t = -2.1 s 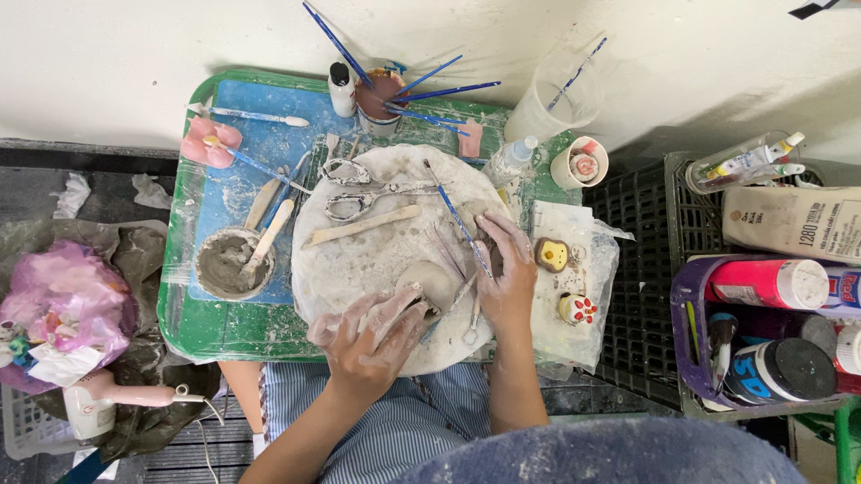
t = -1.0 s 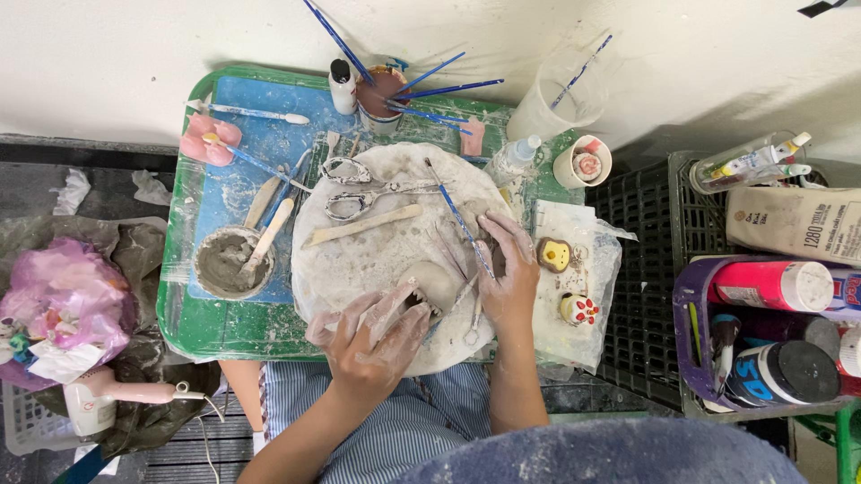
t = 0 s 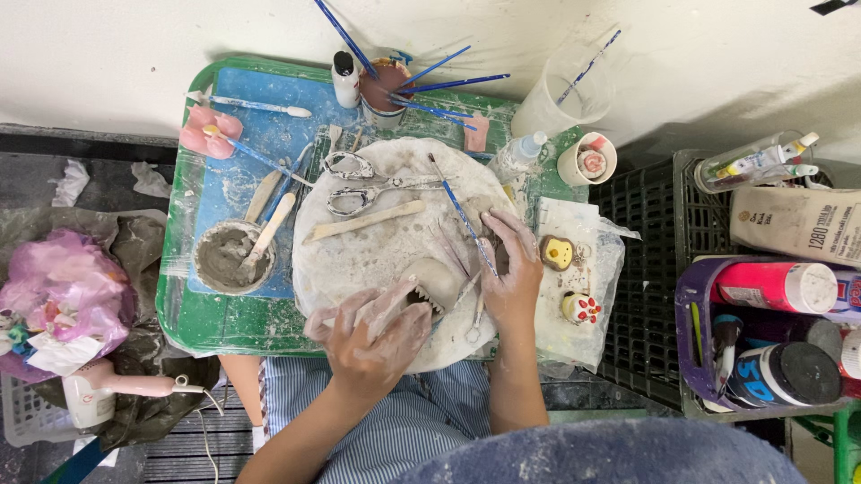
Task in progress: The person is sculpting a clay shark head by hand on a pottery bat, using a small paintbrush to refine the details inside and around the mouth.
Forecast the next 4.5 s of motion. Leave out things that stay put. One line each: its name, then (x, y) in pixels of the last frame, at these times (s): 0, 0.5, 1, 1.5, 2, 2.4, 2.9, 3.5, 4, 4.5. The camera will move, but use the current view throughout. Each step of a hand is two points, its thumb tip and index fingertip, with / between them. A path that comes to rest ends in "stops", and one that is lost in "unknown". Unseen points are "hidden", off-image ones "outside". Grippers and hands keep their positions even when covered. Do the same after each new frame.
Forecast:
left hand: (422, 318)/(415, 304) (416, 318)/(413, 299) (418, 319)/(415, 300) (413, 322)/(417, 297) (416, 319)/(417, 301) (412, 319)/(421, 301) (420, 316)/(419, 296) (409, 320)/(410, 297) (402, 328)/(415, 301) (403, 324)/(414, 297)
right hand: (480, 243)/(487, 217) (481, 241)/(487, 217) (480, 242)/(487, 216) (482, 243)/(487, 216) (481, 241)/(487, 216) (481, 241)/(488, 215) (482, 240)/(489, 215) (483, 242)/(491, 218) (446, 320)/(460, 314) (431, 312)/(434, 306)

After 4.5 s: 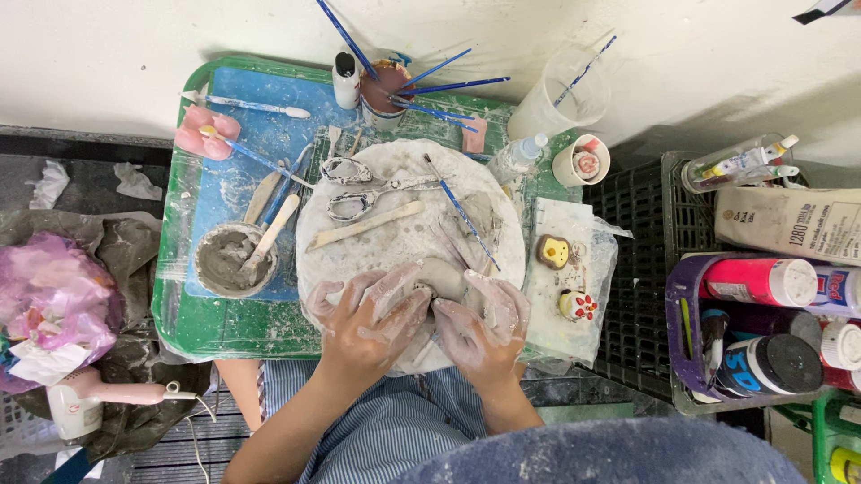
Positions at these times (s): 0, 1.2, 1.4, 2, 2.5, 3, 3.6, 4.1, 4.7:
gray clay shark head: (437, 285) (438, 281) (438, 281) (437, 281) (438, 282) (447, 278) (457, 269) stops
left hand: (413, 320)/(426, 292) (429, 316)/(438, 293) (426, 314)/(440, 289) (427, 314)/(444, 295) (425, 320)/(422, 299) (397, 314)/(392, 289) (431, 312)/(426, 291) (435, 315)/(439, 288) (440, 312)/(446, 282)
right hand: (439, 307)/(444, 301) (479, 291)/(486, 285) (480, 290)/(486, 284) (479, 294)/(487, 287) (480, 298)/(487, 293) (492, 290)/(507, 282) (458, 286)/(468, 271) stops

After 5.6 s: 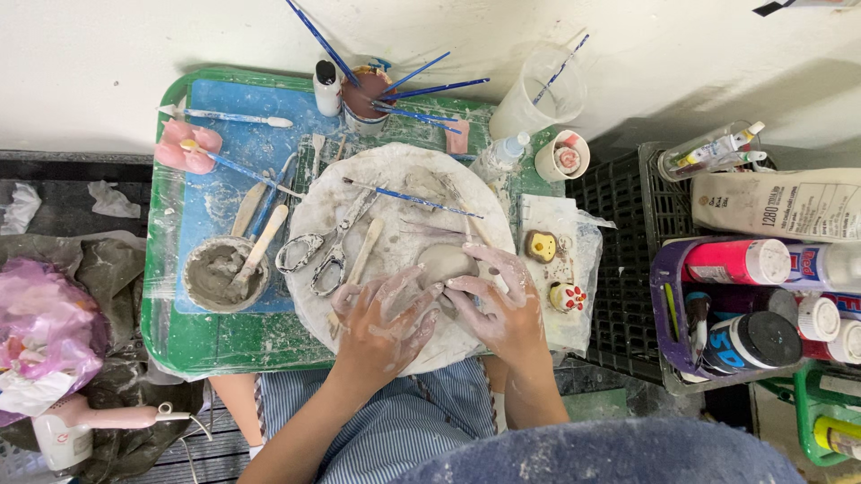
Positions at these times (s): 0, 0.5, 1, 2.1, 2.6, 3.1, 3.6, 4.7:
thin blue paintbrush: (412, 199) (412, 199) (410, 196) (534, 289) (525, 279) (536, 285) (550, 289) (507, 364)
left hand: (431, 321)/(435, 289) (419, 313)/(417, 282) (404, 296)/(398, 256) (443, 312)/(426, 259) (441, 304)/(425, 258) (441, 305)/(424, 259) (440, 306)/(423, 260) (427, 320)/(423, 297)
right hand: (449, 292)/(460, 279) (504, 269)/(518, 249) (458, 225)/(455, 198) (529, 278)/(514, 282) (516, 269)/(503, 273) (539, 282)/(521, 281) (563, 289)/(539, 282) (506, 370)/(513, 363)

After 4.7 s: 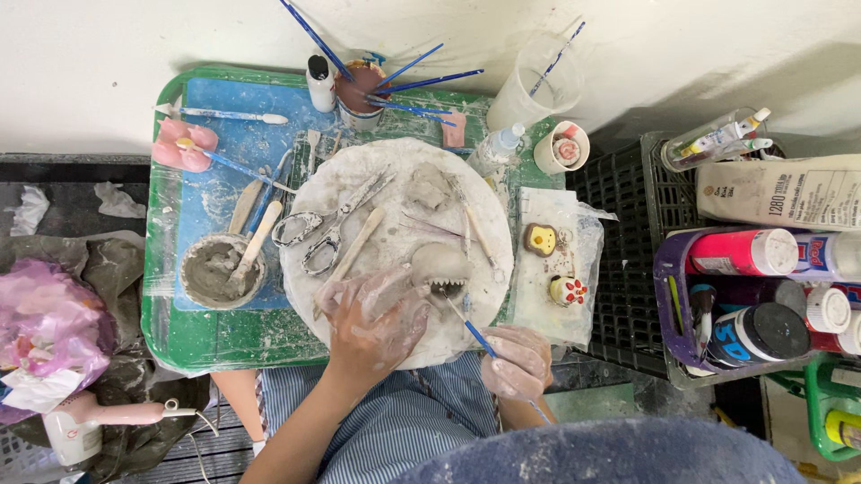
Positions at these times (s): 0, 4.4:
right hand: (498, 365)/(506, 358) (514, 373)/(509, 352)

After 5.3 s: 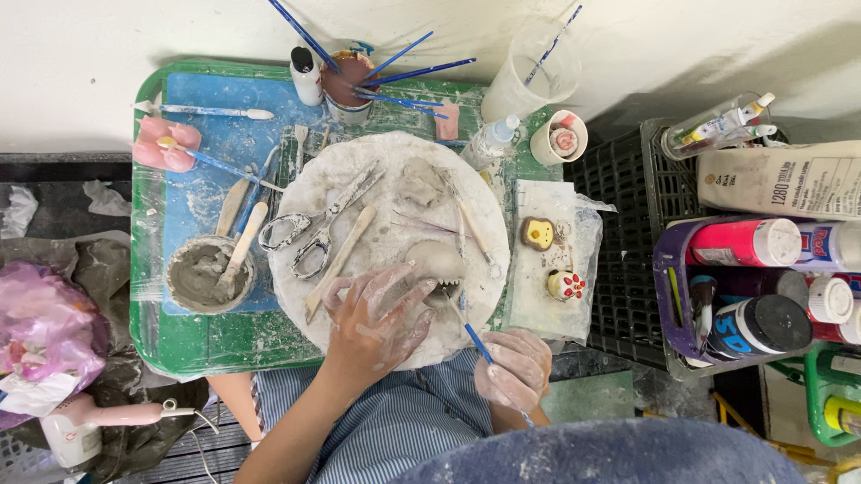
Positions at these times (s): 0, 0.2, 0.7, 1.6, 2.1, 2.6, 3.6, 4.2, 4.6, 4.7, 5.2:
thin blue paintbrush: (492, 363) (493, 360) (497, 358) (510, 358) (516, 354) (517, 359) (569, 318) (595, 92) (669, 200) (654, 299) (549, 323)
round white pottery bat: (387, 249) (387, 249) (387, 249) (387, 249) (387, 249) (387, 249) (403, 257) (391, 271) (391, 271) (395, 273) (403, 265)
gray clay shark head: (435, 270) (434, 272) (437, 270) (439, 270) (442, 269) (443, 275) (435, 394) stops
left hand: (424, 321)/(422, 289) (425, 321)/(425, 288) (426, 324)/(426, 288) (427, 323)/(427, 287) (428, 322)/(425, 290) (422, 320)/(419, 287) (361, 309)/(346, 282) (377, 327)/(355, 285) (396, 334)/(382, 290) (414, 335)/(392, 282) (438, 341)/(409, 285)
right hand: (498, 380)/(501, 359) (502, 383)/(504, 359) (503, 375)/(504, 355) (528, 377)/(521, 356) (530, 365)/(524, 350) (533, 372)/(526, 358) (596, 324)/(579, 311) (577, 71)/(587, 69) (666, 181)/(648, 164) (642, 281)/(620, 265) (539, 318)/(535, 304)

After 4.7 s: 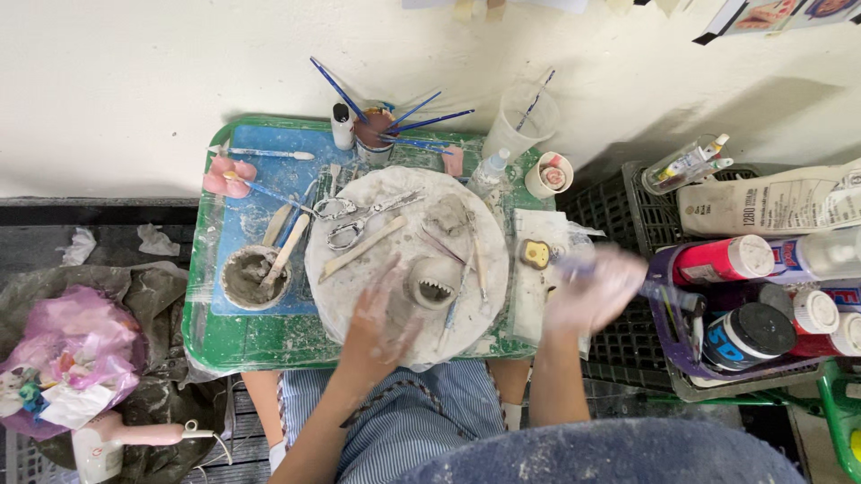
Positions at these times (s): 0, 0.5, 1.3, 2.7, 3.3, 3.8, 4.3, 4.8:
thin blue paintbrush: (627, 281) (538, 304) (546, 290) (553, 291) (535, 289) (521, 305) (519, 300) (520, 298)
left hand: (421, 320)/(403, 269) (441, 330)/(418, 276) (437, 332)/(423, 284) (436, 330)/(417, 273) (439, 329)/(423, 275) (440, 329)/(426, 277) (439, 333)/(425, 280) (446, 337)/(428, 282)
right hand: (615, 265)/(598, 256) (529, 298)/(526, 289) (530, 285)/(526, 279) (551, 289)/(545, 282) (538, 288)/(530, 281) (516, 300)/(515, 290) (516, 295)/(512, 285) (521, 293)/(516, 285)

